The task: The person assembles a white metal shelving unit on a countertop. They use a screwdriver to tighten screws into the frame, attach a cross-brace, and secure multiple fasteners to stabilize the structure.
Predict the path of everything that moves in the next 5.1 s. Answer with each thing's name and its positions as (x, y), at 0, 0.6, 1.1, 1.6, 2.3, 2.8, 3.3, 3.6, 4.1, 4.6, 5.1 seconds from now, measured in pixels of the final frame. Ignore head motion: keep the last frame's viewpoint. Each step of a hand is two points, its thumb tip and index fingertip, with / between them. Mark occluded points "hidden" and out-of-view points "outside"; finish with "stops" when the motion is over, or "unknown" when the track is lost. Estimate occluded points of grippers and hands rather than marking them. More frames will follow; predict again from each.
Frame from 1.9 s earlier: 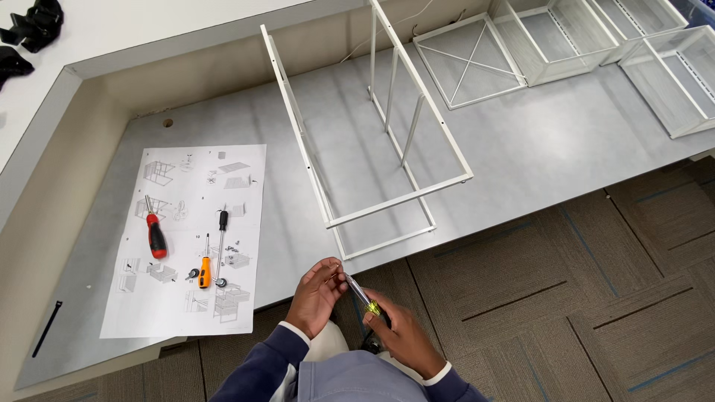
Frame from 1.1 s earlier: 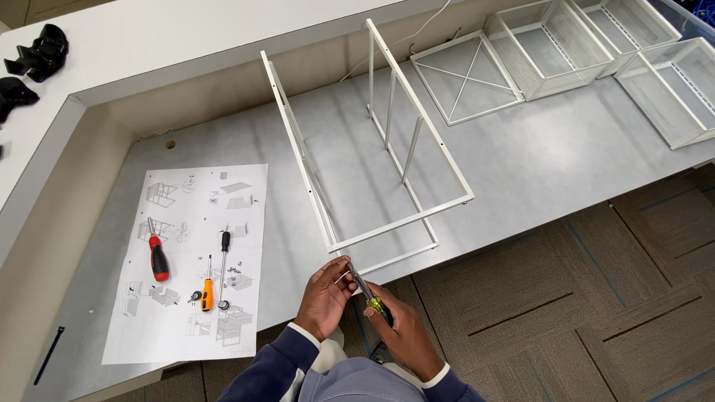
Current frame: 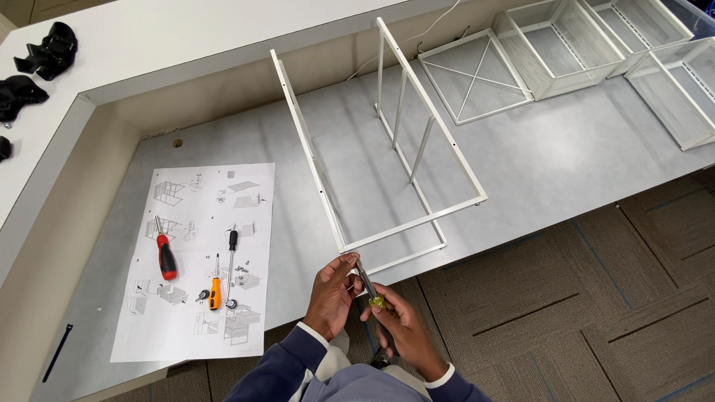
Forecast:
yellow and black screwdriver: (377, 300) (370, 297) (366, 299) (369, 296) (373, 292) (372, 292) (367, 286) (365, 284) (371, 282) (375, 283) (385, 280)
small dark screw: (356, 257) (351, 255) (345, 256) (343, 257) (339, 256) (336, 240) stops
left hand: (355, 259)/(357, 257) (352, 255)/(357, 255) (334, 246)/(348, 243) (337, 238)/(349, 239) (338, 239)/(349, 241) (368, 274)/(382, 280) (362, 265)/(357, 277) (326, 225)/(345, 223) (333, 224)/(347, 226) (340, 226)/(355, 228) (343, 227)/(358, 229)
right hand: (374, 307)/(370, 282) (369, 303)/(366, 283) (361, 304)/(367, 310) (360, 303)/(374, 305) (370, 299)/(383, 308) (385, 282)/(378, 293) (367, 309)/(380, 303) (378, 302)/(372, 305) (390, 292)/(367, 299) (393, 293)/(366, 299) (390, 301)/(399, 298)

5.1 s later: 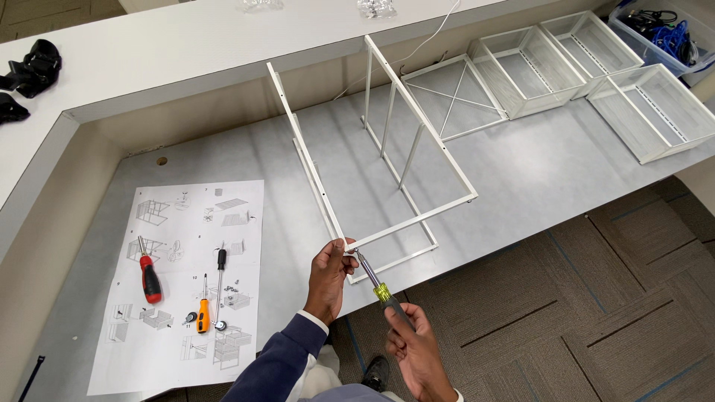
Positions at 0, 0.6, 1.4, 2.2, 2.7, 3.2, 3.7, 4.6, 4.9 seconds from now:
right hand: (388, 313)/(396, 309) (377, 315)/(395, 311) (392, 296)/(384, 306) (385, 299)/(376, 297) (386, 302)/(404, 290) (398, 284)/(384, 296) (385, 297)/(397, 288) (384, 294)/(394, 287) (390, 280)/(378, 302)

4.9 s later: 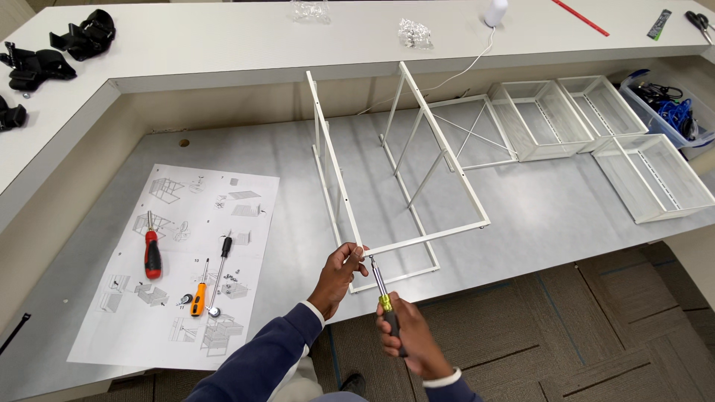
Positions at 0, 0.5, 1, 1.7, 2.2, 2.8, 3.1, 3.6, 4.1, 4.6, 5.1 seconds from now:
yellow and black screwdriver: (385, 301) (390, 300) (388, 303) (380, 297) (381, 308) (376, 345) (362, 344) (347, 325) (347, 322) (297, 301) (262, 288)
left hand: (361, 248)/(367, 257) (362, 251)/(364, 262) (360, 249)/(367, 256) (359, 248)/(364, 258) (354, 247)/(360, 256) (350, 240)/(356, 246) (345, 259)/(346, 271) (340, 314)/(348, 326) (348, 313)/(358, 317) (304, 304)/(298, 294) (267, 295)/(259, 279)
right hand: (393, 295)/(379, 315) (385, 308)/(392, 309) (391, 289)/(385, 312) (376, 293)/(373, 307) (382, 287)/(370, 299) (373, 331)/(362, 339) (360, 334)/(352, 339) (342, 322)/(339, 318) (347, 320)/(342, 316) (377, 329)/(367, 332) (393, 333)/(386, 334)

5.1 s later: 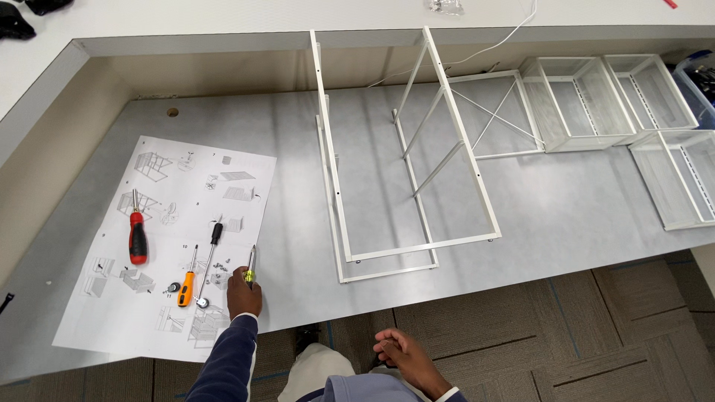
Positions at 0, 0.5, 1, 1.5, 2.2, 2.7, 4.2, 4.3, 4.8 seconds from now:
left hand: (254, 283)/(247, 266) (249, 282)/(242, 264) (251, 282)/(242, 265) (269, 281)/(273, 257) (279, 284)/(289, 256) (412, 286)/(412, 278) (480, 241)/(481, 241) (472, 249)/(473, 248) (467, 259)/(468, 259)
right hand: (383, 341)/(375, 339) (362, 340)/(357, 339) (358, 342)/(353, 341) (349, 341)/(347, 338) (409, 311)/(404, 311) (499, 250)/(490, 249) (517, 150)/(519, 140) (518, 150)/(519, 140) (519, 148)/(516, 146)

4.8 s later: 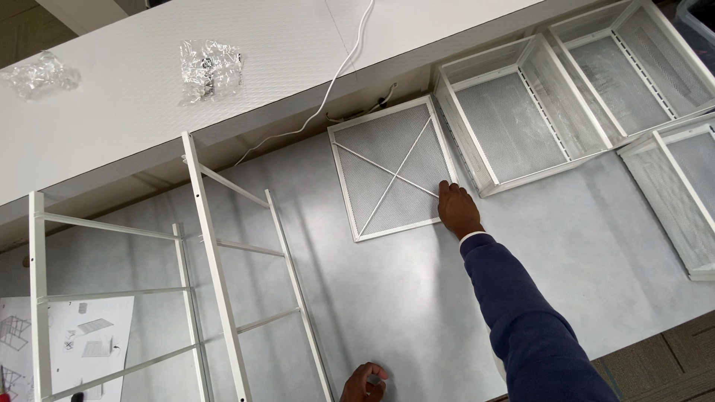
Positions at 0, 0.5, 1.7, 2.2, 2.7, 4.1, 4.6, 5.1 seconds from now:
white X-shaped cross-brace: (395, 175) (394, 164) (404, 265) (302, 319) outside outside (110, 336) (120, 315)
left hand: (382, 381)/(386, 379) (387, 383)/(392, 380) outside outside outside outside outside outside
right hand: (446, 196)/(443, 191) (440, 190)/(441, 190) (454, 336)/(451, 325) (383, 397)/(370, 373) outside (143, 388)/(140, 368) (145, 331)/(148, 318) (143, 323)/(141, 311)

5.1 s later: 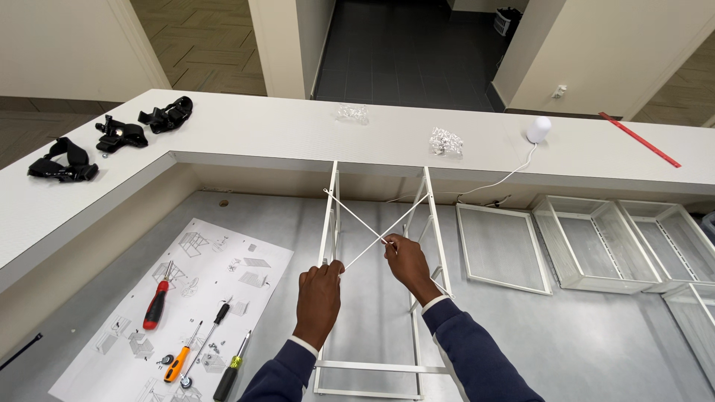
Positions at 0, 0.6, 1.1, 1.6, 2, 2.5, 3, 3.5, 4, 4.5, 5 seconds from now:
left hand: (333, 280)/(342, 276) (328, 298)/(321, 276) (321, 293)/(322, 291) (322, 285)/(324, 283) (322, 285)/(324, 283) (332, 292)/(331, 294) (332, 292)/(331, 290) (321, 301)/(313, 281) (233, 360)/(236, 356) (215, 361)/(215, 351) (222, 356)/(224, 349)
right hand: (391, 246)/(382, 242) (423, 278)/(419, 262) (453, 305)/(447, 296) (448, 305)/(446, 296) (447, 303)/(446, 296) (450, 303)/(448, 300) (454, 308)/(451, 305) (454, 311)/(455, 298) (382, 338)/(377, 327) outside outside/(214, 380)

